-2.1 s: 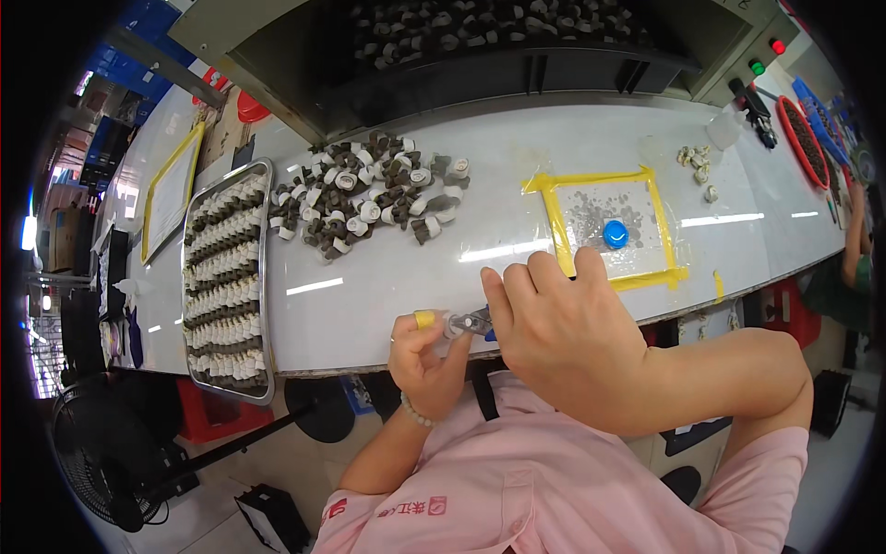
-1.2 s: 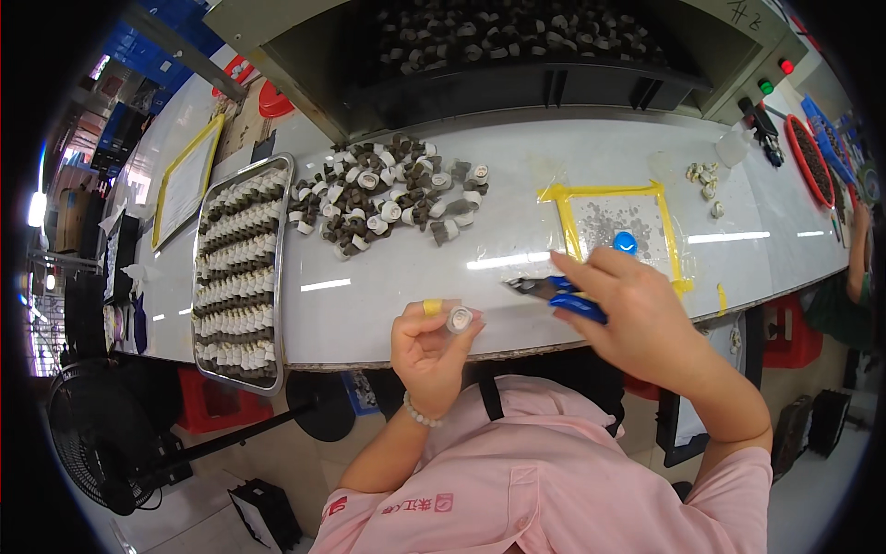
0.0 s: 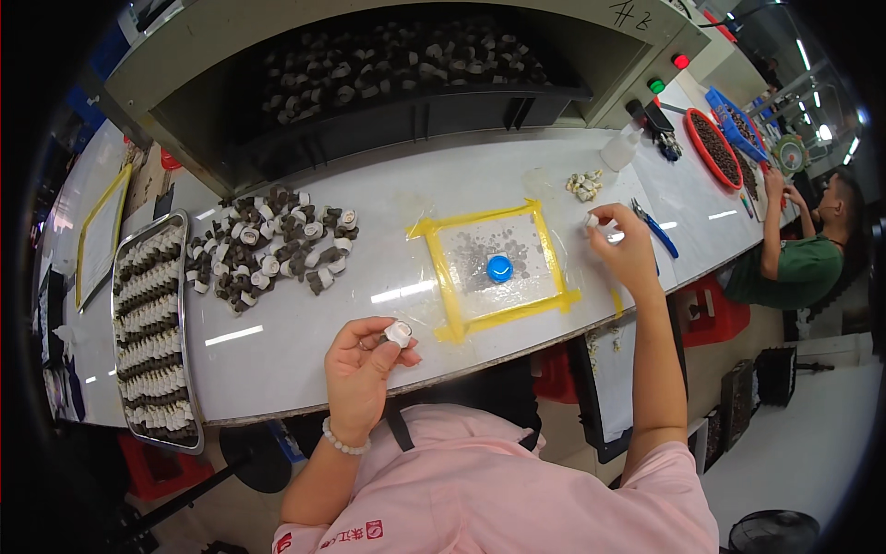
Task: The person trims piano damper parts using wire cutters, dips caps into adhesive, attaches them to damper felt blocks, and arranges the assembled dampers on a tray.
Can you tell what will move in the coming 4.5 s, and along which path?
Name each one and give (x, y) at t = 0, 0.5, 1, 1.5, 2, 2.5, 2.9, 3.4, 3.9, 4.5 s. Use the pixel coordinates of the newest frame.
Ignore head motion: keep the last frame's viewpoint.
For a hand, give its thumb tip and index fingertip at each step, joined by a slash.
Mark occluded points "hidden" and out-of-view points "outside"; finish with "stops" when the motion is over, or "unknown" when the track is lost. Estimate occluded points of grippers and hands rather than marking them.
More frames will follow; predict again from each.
brown and white damper block: (395, 334) (415, 332) (417, 332) (423, 331) (428, 334) (425, 333) (388, 352) (178, 409) (205, 423) (203, 427)
small white and gold cap: (606, 230) (528, 266) (500, 266) (484, 283) (431, 330) (418, 331) (392, 347) (174, 402) (202, 416) (205, 417)
left hand: (391, 345)/(391, 321) (402, 341)/(407, 318) (404, 344)/(407, 320) (405, 343)/(411, 320) (411, 344)/(416, 321) (414, 342)/(418, 324) (397, 357)/(390, 329) (176, 429)/(161, 421) (201, 440)/(184, 434) (201, 448)/(185, 437)
right hand: (595, 233)/(595, 214) (539, 274)/(529, 252) (516, 274)/(504, 258) (505, 291)/(494, 269) (460, 339)/(440, 312) (444, 340)/(426, 317) (468, 332)/(450, 293) (540, 286)/(533, 261) (542, 288)/(534, 269) (540, 283)/(531, 263)

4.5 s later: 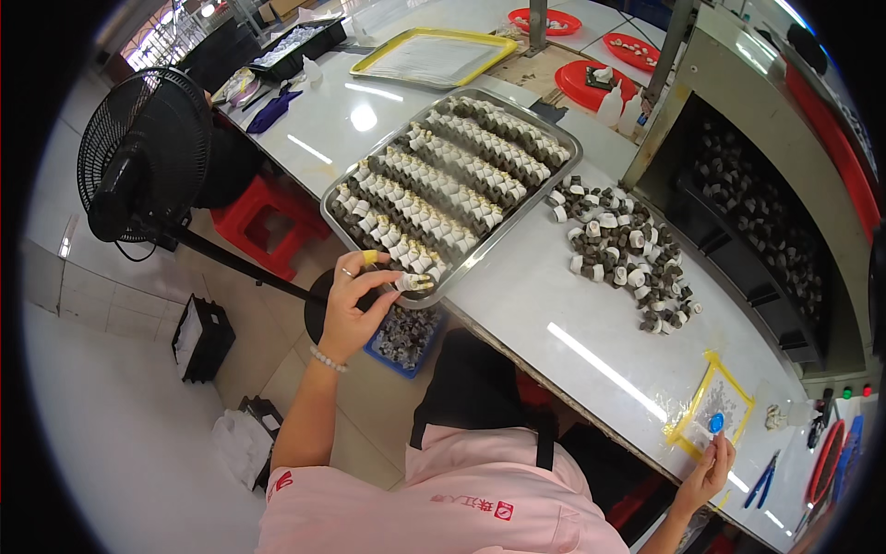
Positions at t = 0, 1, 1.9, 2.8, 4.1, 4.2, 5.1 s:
steel tray of assembled dampers: (450, 190) (443, 189) (346, 174) (342, 168) (348, 105) stops
yellow-rimmed tray: (433, 57) (433, 57) (433, 57) (435, 60) (417, 198) (427, 195) (450, 197)
brown and white damper block: (403, 283) (303, 255) (303, 255) (303, 255) hidden hidden hidden
small white and gold cap: (421, 281) (313, 260) (313, 260) (313, 260) hidden hidden hidden
left hand: (394, 298)/(398, 278) (374, 281)/(385, 285) (293, 265)/(301, 269) (299, 257)/(306, 261) (327, 251)/(325, 241) (338, 247)/(335, 237) (541, 313)/(551, 277)
right hand: (713, 450)/(720, 434) (712, 448)/(719, 434) (556, 125)/(549, 129) (468, 71)/(478, 79) (522, 130)/(520, 125) (534, 140)/(528, 131) (728, 384)/(730, 360)

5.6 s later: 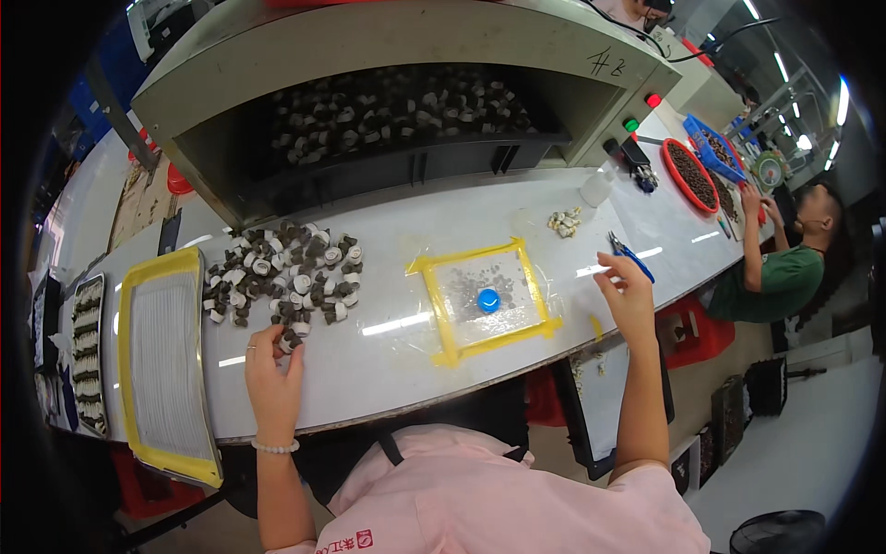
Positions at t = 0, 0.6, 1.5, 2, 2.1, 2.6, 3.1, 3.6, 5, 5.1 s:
brown and white damper block: (289, 339) (336, 365) (381, 360) (395, 361) (404, 357) (437, 354) (443, 354) (448, 356) (178, 288) (183, 282)
small white and gold cap: hidden (567, 241) (549, 271) (523, 296) (510, 298) (493, 300) (494, 302) (467, 348) (187, 276) (191, 269)
small white and gold cap: hidden hidden hidden hidden hidden hidden hidden hidden (553, 225) (549, 247)
left hand: (294, 353)/(280, 330) (342, 375)/(326, 339) (358, 347)/(375, 344) (379, 358)/(388, 340) (394, 361)/(400, 338) (421, 359)/(425, 343) (424, 357)/(432, 342) (431, 362)/(438, 344) (187, 285)/(179, 279) (195, 281)/(186, 276)
right hand: (596, 278)/(596, 256) (570, 248)/(573, 241) (552, 281)/(550, 261) (533, 300)/(530, 280) (519, 306)/(514, 288) (502, 308)/(496, 297) (504, 313)/(496, 293) (476, 360)/(463, 335) (556, 233)/(556, 220) (554, 256)/(551, 239)

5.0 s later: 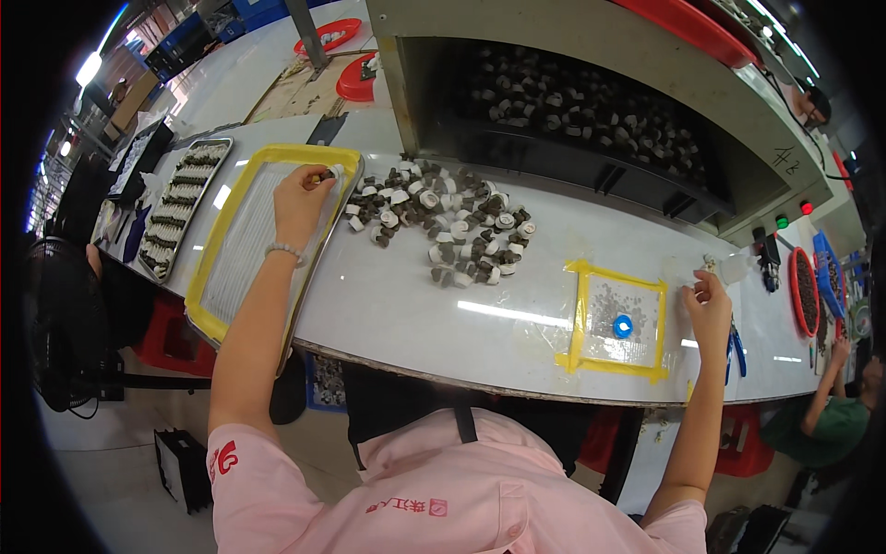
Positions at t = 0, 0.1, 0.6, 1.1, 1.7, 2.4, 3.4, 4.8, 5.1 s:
brown and white damper block: (318, 179) (327, 176) (342, 182) stops
brown and white damper block: hidden hidden hidden hidden (548, 304) (572, 352) (571, 365) (325, 182) (337, 184)
small white and gold cap: (691, 284) (682, 301) (667, 325) (656, 333) (630, 327) (625, 341) (588, 364) (331, 173) (340, 173)
left hand: (330, 180)/(322, 171) (339, 180)/(331, 172) (453, 290)/(452, 261) (527, 242)/(526, 229) (540, 334)/(550, 312) (559, 373)/(567, 343) (552, 382)/(563, 356) (327, 193)/(322, 172) (421, 261)/(424, 231)
right hand: (691, 292)/(695, 280) (682, 312)/(686, 296) (667, 339)/(672, 321) (652, 346)/(656, 328) (631, 337)/(630, 329) (621, 356)/(623, 334) (588, 378)/(585, 354) (679, 324)/(682, 312) (679, 327)/(682, 311)

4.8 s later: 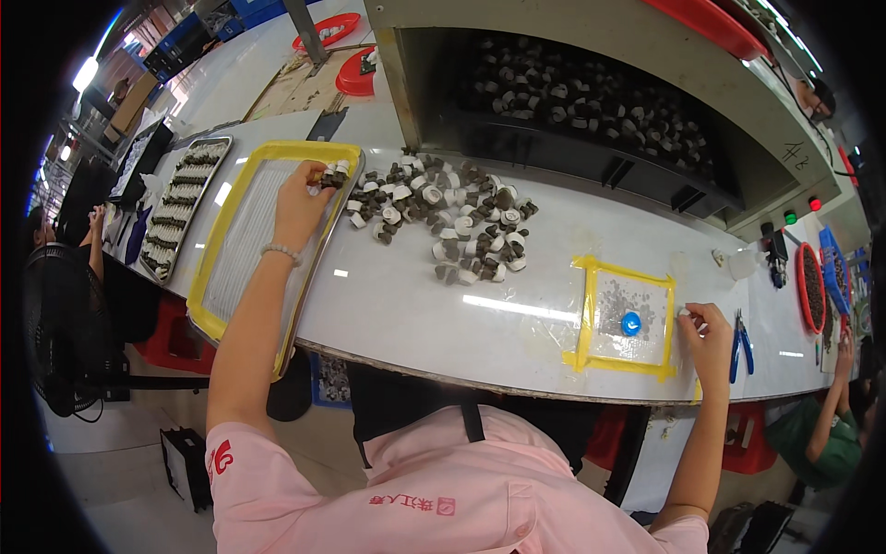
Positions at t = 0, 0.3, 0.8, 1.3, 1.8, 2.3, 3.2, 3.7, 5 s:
brown and white damper block: hidden hidden (493, 289) (502, 314) (518, 330) (539, 353) (554, 374) (554, 376) (554, 344)
small white and gold cap: (684, 314) (686, 313) (646, 327) (636, 326) (636, 325) (638, 329) (571, 371) (565, 375) (570, 349)
left hand: (328, 191)/(322, 170) (425, 260)/(427, 229) (473, 314)/(487, 299) (486, 325)/(496, 305) (507, 350)/(514, 325) (522, 369)/(535, 342) (541, 388)/(546, 359) (544, 395)/(540, 363) (538, 342)/(548, 340)
right hand: (686, 320)/(690, 308) (687, 324)/(689, 308) (649, 337)/(650, 320) (639, 334)/(638, 326) (640, 336)/(639, 326) (636, 344)/(638, 321) (571, 388)/(565, 362) (565, 394)/(561, 371) (561, 372)/(564, 338)

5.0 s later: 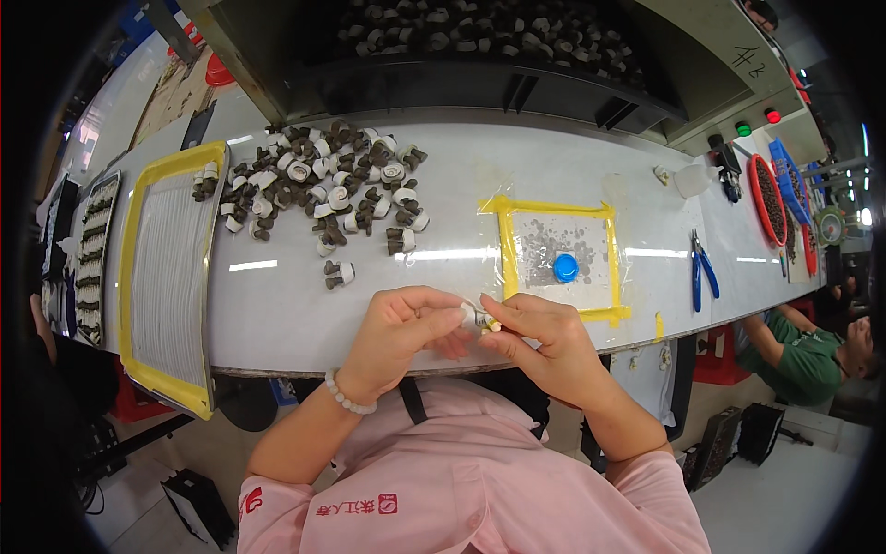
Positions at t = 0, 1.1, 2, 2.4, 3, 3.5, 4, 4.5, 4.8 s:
translucent glue bottle: (692, 179) (692, 179) (668, 279) (624, 290) (620, 286) (625, 287) (708, 218) (719, 202) (719, 202)
brown and white damper block: (467, 317) (430, 324) (195, 197) (189, 191) stops
small white and gold cap: (486, 321) (454, 318) (199, 184) (194, 180) stops
brown and white damper block: (339, 274) (339, 274) (339, 274) (339, 274) (339, 274) (339, 274) (337, 275) (347, 283) (383, 297)
left hand: (452, 312)/(466, 306) (415, 329)/(417, 286) (203, 204)/(197, 180) (193, 203)/(187, 176) (220, 253)/(194, 203) (307, 307)/(292, 256) (330, 291)/(322, 252) (347, 296)/(346, 275) (388, 316)/(375, 280)
right hand: (487, 342)/(482, 302) (686, 182)/(705, 177) (668, 272)/(664, 247) (610, 304)/(618, 276) (609, 301)/(625, 280) (611, 304)/(626, 279) (690, 216)/(694, 204) (705, 197)/(728, 191) (664, 182)/(669, 166)

